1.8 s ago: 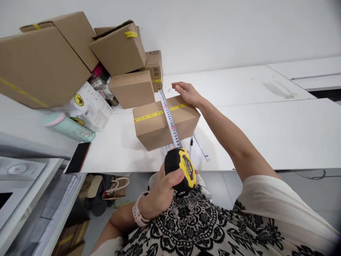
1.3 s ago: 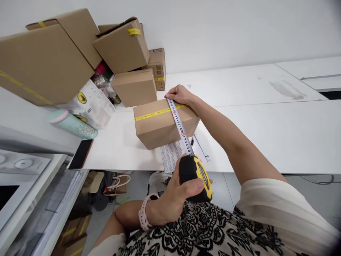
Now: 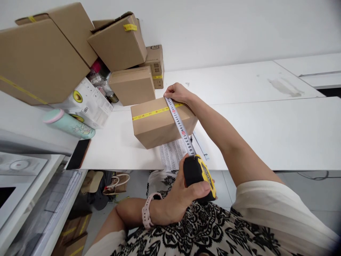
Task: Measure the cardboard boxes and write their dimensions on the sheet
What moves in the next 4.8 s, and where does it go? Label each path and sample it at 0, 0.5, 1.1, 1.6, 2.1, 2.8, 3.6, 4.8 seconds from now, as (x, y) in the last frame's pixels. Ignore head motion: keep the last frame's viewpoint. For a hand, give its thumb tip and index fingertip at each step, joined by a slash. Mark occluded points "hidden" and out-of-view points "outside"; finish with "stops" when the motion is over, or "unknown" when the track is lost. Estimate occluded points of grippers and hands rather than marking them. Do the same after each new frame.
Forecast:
small cardboard box with yellow tape: (163, 122) (163, 122) (163, 120) (162, 112) stops
yellow and black tape measure: (199, 178) (183, 177) (121, 141) (131, 139) (132, 119) (148, 107) stops
black and clear pen: (191, 140) (191, 140) (191, 140) (191, 140) (189, 156) (203, 148) (201, 155) (198, 151)
left hand: (211, 185)/(198, 157) (195, 193)/(185, 151) (111, 141)/(124, 131) (131, 142)/(134, 130) (142, 132)/(129, 103) (163, 124)/(163, 106) (184, 169)/(185, 162) (185, 169)/(186, 161)
right hand: (162, 96)/(165, 98) (178, 69)/(174, 73) (185, 106)/(180, 107) (185, 120)/(188, 102) (187, 140)/(191, 141) (202, 145)/(197, 142) (184, 151)/(188, 151) (184, 151)/(190, 155)

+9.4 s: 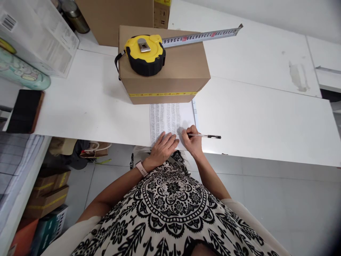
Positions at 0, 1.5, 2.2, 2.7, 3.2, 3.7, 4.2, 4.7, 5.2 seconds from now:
yellow and black tape measure: (145, 54) (145, 54) (145, 54) (133, 44) (112, 41) (92, 38) (82, 40) (85, 46) (85, 45)
black and clear pen: (203, 136) (203, 135) (187, 132) stops
left hand: (178, 149)/(178, 140) (178, 149)/(178, 141) (160, 101)/(149, 80) (142, 45)/(111, 12) unknown
right hand: (182, 130)/(188, 136) (183, 130)/(188, 136) (196, 126)/(190, 115) (194, 125)/(188, 119) (194, 123)/(189, 118) (200, 80)/(227, 52) (189, 71)/(211, 43) (189, 72)/(206, 48) (190, 72)/(205, 49)

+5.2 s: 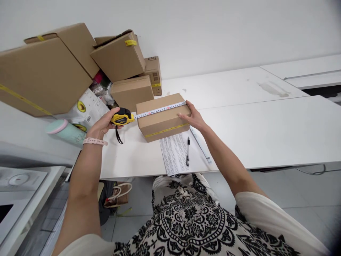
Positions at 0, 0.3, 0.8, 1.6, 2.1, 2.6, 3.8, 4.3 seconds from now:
yellow and black tape measure: (123, 117) (123, 120) (180, 155) (184, 139) (183, 140) (180, 141) (139, 142) (130, 128)
left hand: (120, 109)/(124, 114) (120, 114)/(124, 117) (179, 151)/(183, 147) (181, 130)/(186, 134) (180, 132)/(186, 134) (176, 132)/(183, 135) (136, 143)/(138, 136) (122, 129)/(130, 117)
right hand: (179, 114)/(185, 100) (184, 101)/(190, 86) (169, 96)/(164, 94) (166, 97)/(161, 97) (165, 98)/(161, 98) (165, 97)/(162, 98) (193, 114)/(186, 116) (187, 105)/(186, 102)

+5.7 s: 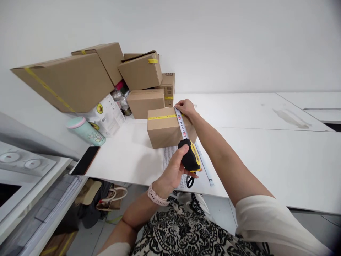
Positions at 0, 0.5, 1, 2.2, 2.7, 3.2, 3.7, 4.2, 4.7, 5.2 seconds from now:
yellow and black tape measure: (190, 156) (191, 157) (192, 157) (143, 125) (156, 120) (159, 123) stops
black and clear pen: (191, 168) (191, 168) (191, 168) (191, 168) (191, 172) (202, 167) (204, 176) stops
left hand: (188, 144)/(195, 150) (190, 147)/(196, 151) (193, 149)/(195, 152) (145, 125)/(147, 119) (162, 129)/(158, 115) (172, 139)/(169, 129) (188, 190)/(188, 180) stops
right hand: (176, 107)/(176, 107) (175, 107)/(175, 107) (174, 105)/(175, 106) (194, 118)/(193, 114) (193, 155)/(198, 159) (203, 163)/(198, 161) (200, 170)/(196, 167) (192, 171)/(194, 171) (192, 173)/(197, 178) (192, 173)/(197, 177)

